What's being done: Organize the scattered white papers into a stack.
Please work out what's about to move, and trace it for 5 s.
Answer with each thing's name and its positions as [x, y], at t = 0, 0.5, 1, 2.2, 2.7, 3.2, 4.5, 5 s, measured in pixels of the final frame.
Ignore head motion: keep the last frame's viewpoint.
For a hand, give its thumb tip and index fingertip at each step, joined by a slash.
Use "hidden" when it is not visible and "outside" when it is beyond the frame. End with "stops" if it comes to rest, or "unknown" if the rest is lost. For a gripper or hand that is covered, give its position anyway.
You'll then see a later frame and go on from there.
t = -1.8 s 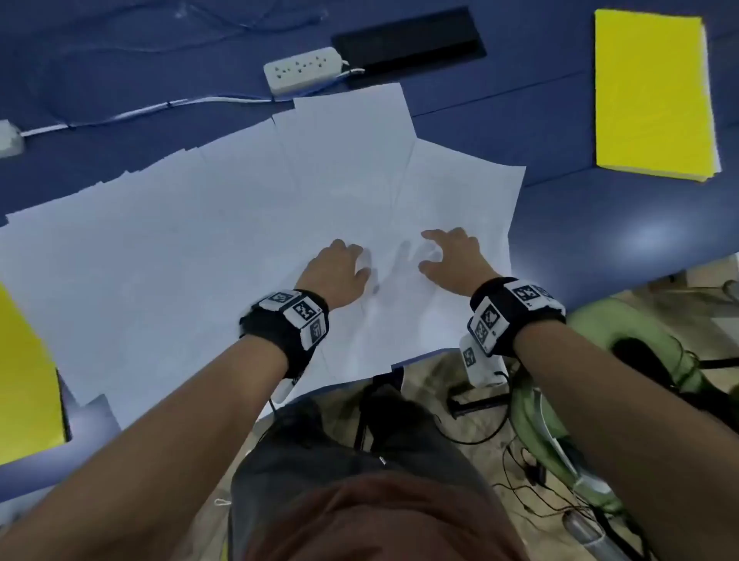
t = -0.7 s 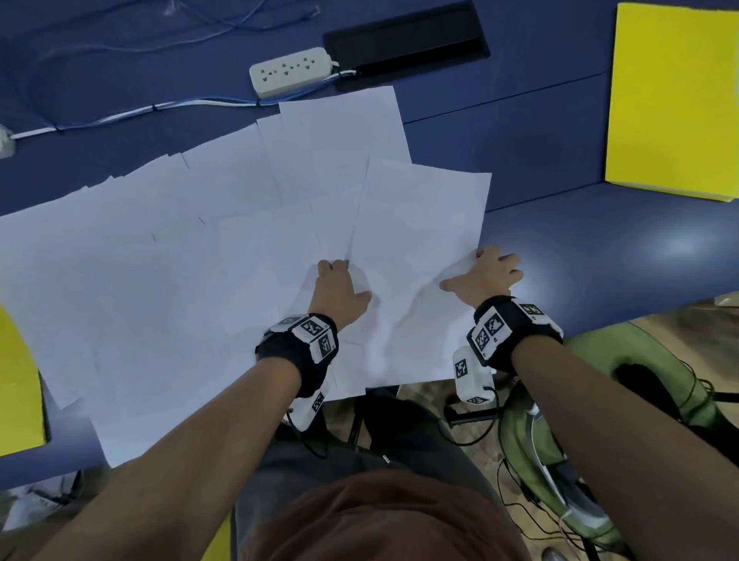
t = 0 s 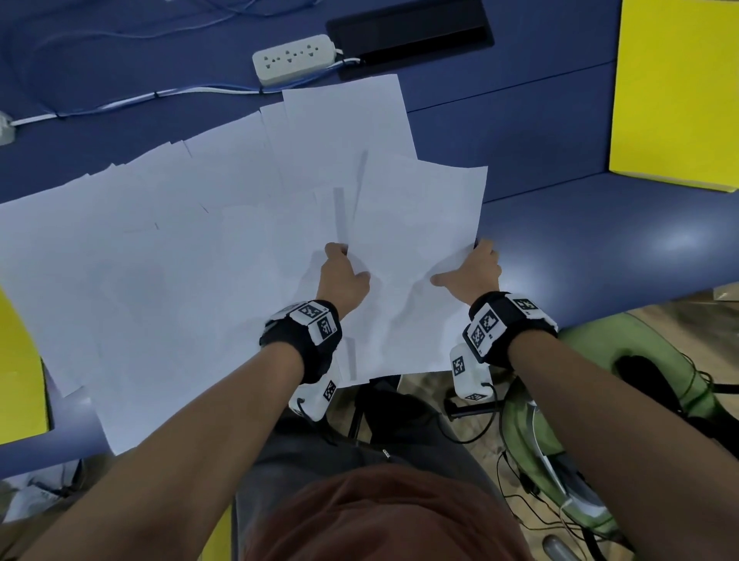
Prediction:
stack of white papers: [410, 266] [371, 242] [248, 187] [245, 247] [241, 237] [353, 239] [441, 262] [425, 268]
left hand: [364, 274]/[344, 254] [331, 294]/[329, 258] [222, 256]/[216, 235] [226, 280]/[220, 254] [213, 261]/[213, 241] [315, 251]/[300, 243] [381, 263]/[368, 236] [330, 271]/[291, 263]
right hand: [433, 278]/[476, 250] [408, 260]/[429, 233] [331, 228]/[336, 229] [331, 258]/[332, 242] [340, 247]/[339, 231] [434, 236]/[437, 211] [483, 266]/[506, 225] [410, 276]/[411, 246]

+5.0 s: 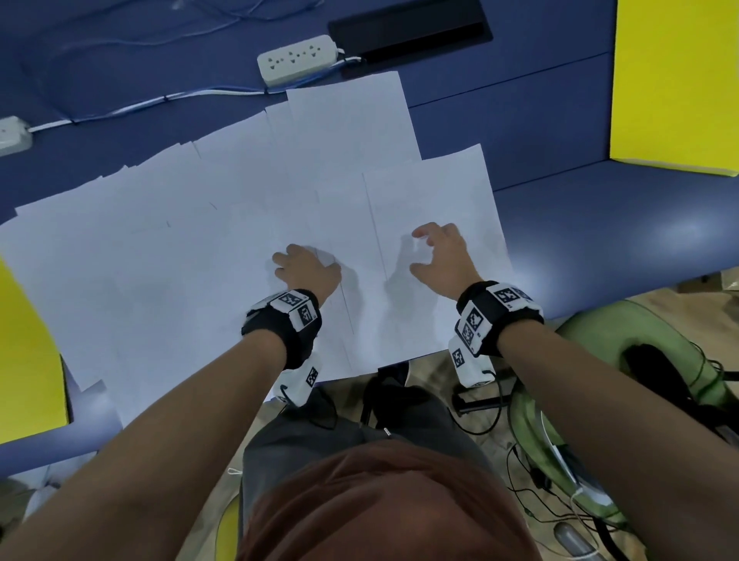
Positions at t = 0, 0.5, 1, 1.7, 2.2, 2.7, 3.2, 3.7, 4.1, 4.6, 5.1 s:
bunch of white papers: [352, 272] [353, 275] [341, 272] [328, 263] [240, 199] [238, 187] [248, 197] [247, 198] [250, 191] [245, 181] [253, 167]
left hand: [337, 263]/[298, 257] [346, 266]/[325, 252] [326, 267]/[306, 261] [268, 269]/[274, 255] [174, 232]/[168, 207] [171, 245]/[164, 205] [193, 255]/[190, 226] [187, 255]/[186, 228] [192, 250]/[193, 230] [194, 244]/[198, 231] [189, 234]/[197, 223]
right hand: [415, 266]/[415, 238] [398, 288]/[399, 250] [384, 294]/[392, 247] [388, 301]/[396, 252] [315, 237]/[352, 187] [286, 213]/[296, 184] [309, 230]/[313, 204] [310, 219]/[317, 186] [320, 222]/[316, 194] [318, 224]/[311, 196] [334, 210]/[329, 186]

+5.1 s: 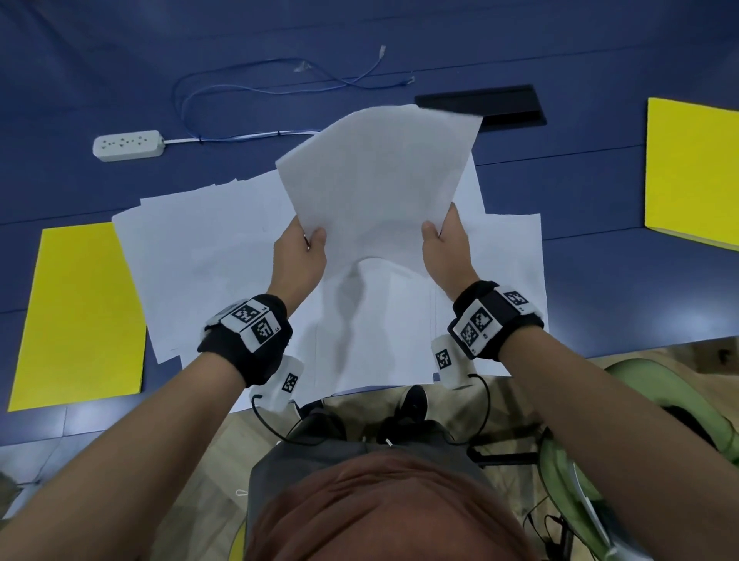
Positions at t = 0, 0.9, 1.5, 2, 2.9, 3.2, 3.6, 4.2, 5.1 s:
stack of white papers: [505, 268] [494, 284] [490, 290] [490, 293] [523, 178] [507, 198] [507, 194] [500, 196] [510, 263]
bunch of white papers: [376, 185] [483, 275] hidden hidden hidden hidden hidden hidden hidden
left hand: [317, 229]/[321, 222] [436, 268]/[426, 269] [454, 294]/[425, 271] [463, 291]/[434, 283] [448, 210]/[449, 187] [445, 236]/[444, 219] [441, 235]/[439, 217] [440, 240]/[438, 220] [462, 269]/[455, 270]
right hand: [432, 227]/[428, 209] [536, 281]/[535, 264] [517, 302]/[539, 292] [523, 296]/[531, 290] [536, 231]/[544, 207] [533, 243]/[534, 221] [538, 242]/[540, 219] [532, 252]/[532, 229] [575, 279]/[568, 259]

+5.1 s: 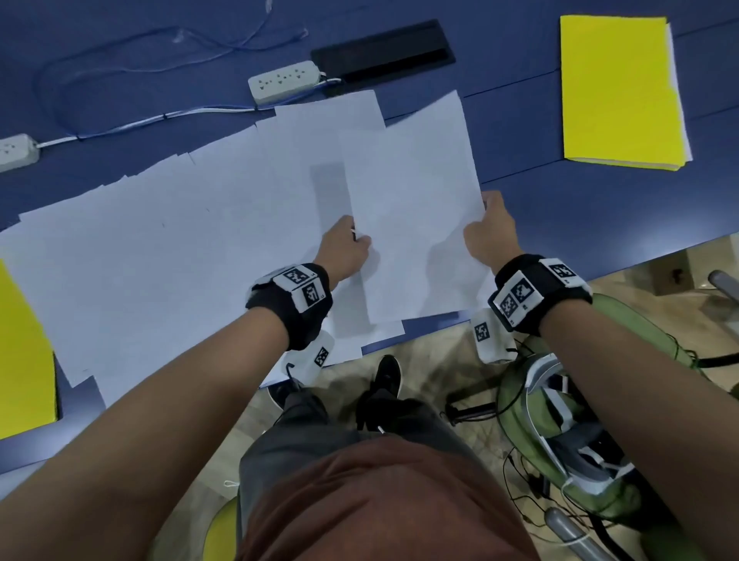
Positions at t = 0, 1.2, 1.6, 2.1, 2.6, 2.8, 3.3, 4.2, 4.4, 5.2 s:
stack of white papers: [416, 220] [409, 235] stops
bunch of white papers: hidden [323, 283] [323, 283] [322, 287] [309, 281] [303, 276] [207, 192] [174, 112] [186, 126] [261, 183]
left hand: [367, 235]/[360, 237] [263, 272]/[255, 270] [216, 311]/[184, 302] [248, 298]/[211, 295] [203, 291]/[198, 282] [189, 282]/[184, 273] [94, 257]/[98, 252] [31, 225]/[2, 208] [64, 236]/[36, 227] [132, 245]/[134, 228]
right hand: [481, 226]/[474, 205] [363, 261]/[365, 232] [297, 293]/[305, 259] [297, 309]/[288, 271] [298, 310]/[292, 270] [297, 305]/[293, 265] [236, 262]/[271, 216] [149, 167]/[176, 144] [172, 171]/[184, 146] [244, 204]/[238, 201]

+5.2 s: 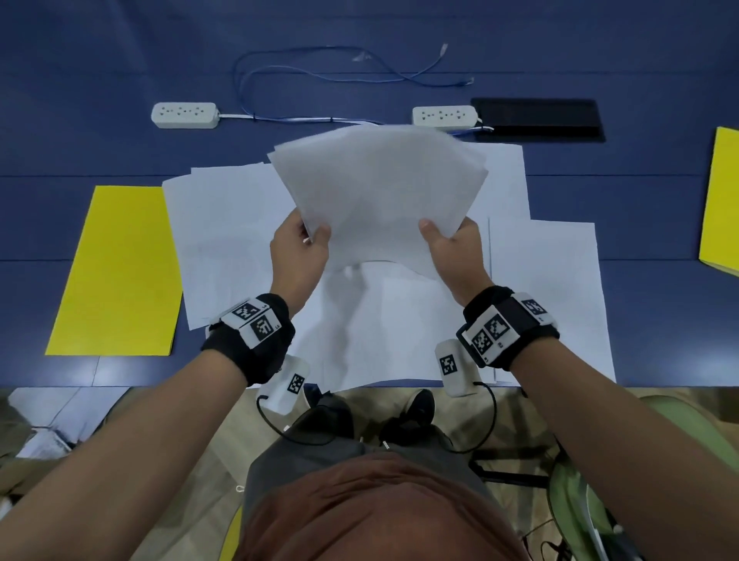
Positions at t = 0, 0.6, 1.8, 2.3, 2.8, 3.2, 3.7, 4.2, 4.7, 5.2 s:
bunch of white papers: [379, 197] [397, 190] [397, 175] [397, 182] [462, 196] [507, 239] [543, 300] [547, 300] [554, 299] [554, 299]
left hand: [322, 227]/[326, 214] [345, 220]/[349, 211] [336, 218]/[346, 203] [339, 228]/[351, 226] [397, 218]/[391, 227] [461, 241]/[460, 235] [497, 296]/[498, 296] [501, 291]/[496, 280] [418, 278]/[411, 268] [412, 279]/[378, 277]
right hand: [426, 221]/[420, 216] [428, 224]/[429, 215] [451, 226]/[459, 201] [449, 238]/[441, 221] [533, 237]/[525, 228] [585, 271]/[578, 255] [619, 318]/[611, 301] [609, 320]/[620, 298] [501, 288]/[504, 269] [453, 309]/[458, 280]

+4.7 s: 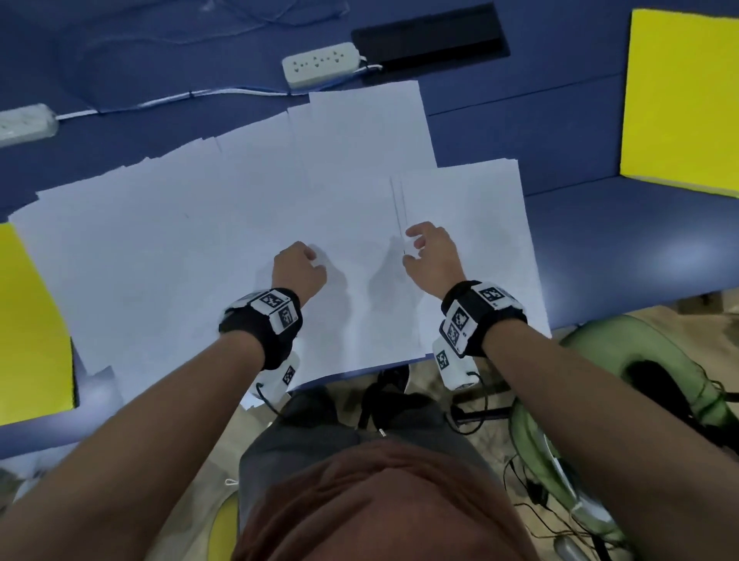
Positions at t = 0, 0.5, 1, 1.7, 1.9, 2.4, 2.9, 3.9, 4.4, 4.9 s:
thin bunch of white papers: [364, 278] [364, 278] [339, 274] [310, 282] [324, 263] [411, 232] [460, 256] [470, 254] stops
bunch of white papers: hidden hidden hidden hidden hidden hidden hidden [291, 296] [262, 300] [273, 297]
left hand: [319, 265]/[311, 255] [313, 268]/[282, 271] [259, 279]/[259, 274] [236, 291]/[239, 287] [247, 270]/[254, 258] [354, 234]/[342, 247] [414, 251]/[409, 244] [242, 279]/[241, 278] [213, 301]/[198, 294] [232, 299]/[215, 285]
right hand: [408, 257]/[409, 235] [363, 291]/[367, 255] [369, 287]/[373, 253] [315, 278]/[346, 250] [334, 250]/[361, 243] [470, 214]/[470, 208] [526, 238]/[528, 226] [355, 264]/[358, 248] [306, 287]/[329, 256] [304, 291]/[331, 260]

